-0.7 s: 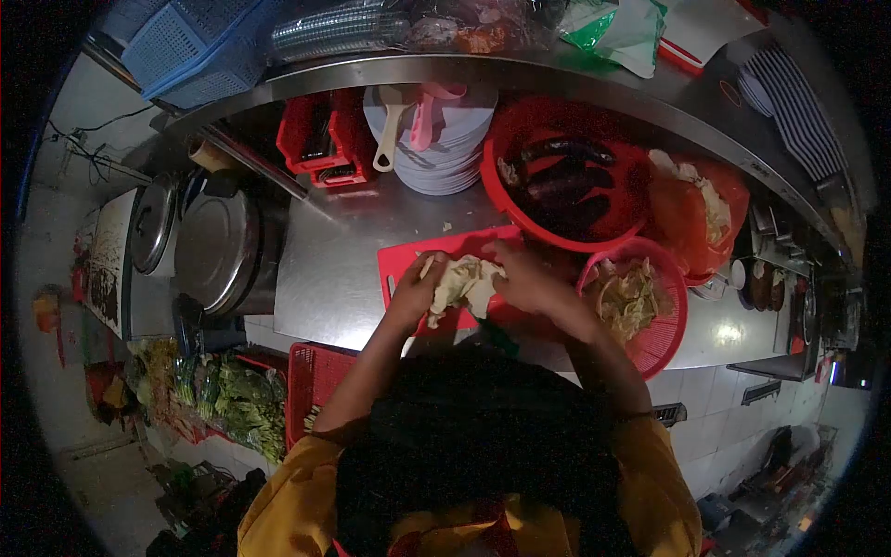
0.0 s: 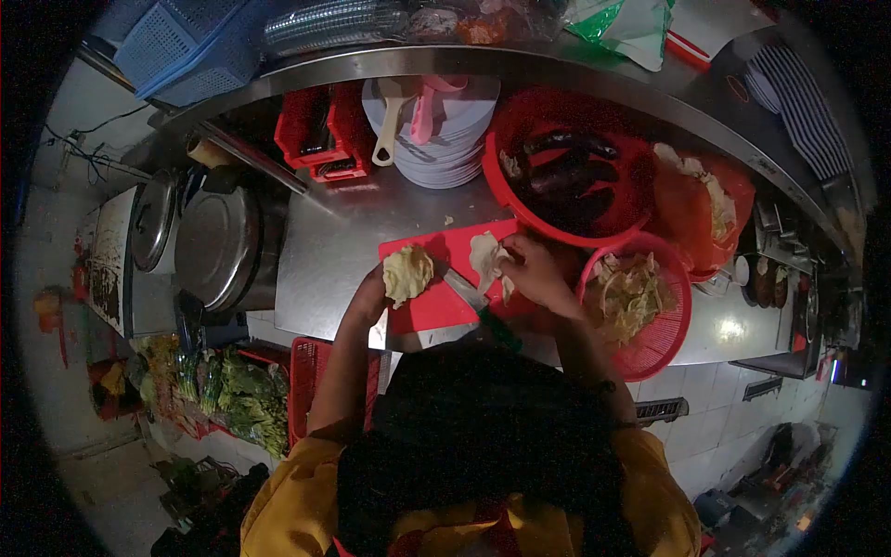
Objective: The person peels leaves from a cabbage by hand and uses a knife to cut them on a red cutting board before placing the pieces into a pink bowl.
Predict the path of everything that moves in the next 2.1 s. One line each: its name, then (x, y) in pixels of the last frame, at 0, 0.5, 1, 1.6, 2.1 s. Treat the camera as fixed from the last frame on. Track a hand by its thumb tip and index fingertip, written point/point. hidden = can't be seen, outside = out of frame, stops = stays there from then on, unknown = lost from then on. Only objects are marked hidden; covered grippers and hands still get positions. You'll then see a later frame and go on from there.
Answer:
pale cabbage leaf: (487, 260) (468, 265) (439, 270) (479, 283) (476, 288)
green-handled knife: (476, 302) (476, 302) (472, 296) (511, 285) (490, 293)
left hand: (393, 257)/(409, 255) (456, 261)/(442, 239) (421, 259)/(421, 246) (477, 278)/(460, 265) (474, 287)/(458, 278)
right hand: (498, 257)/(499, 247) (473, 263)/(478, 254) (480, 314)/(481, 283) (539, 338)/(538, 330) (513, 330)/(515, 323)

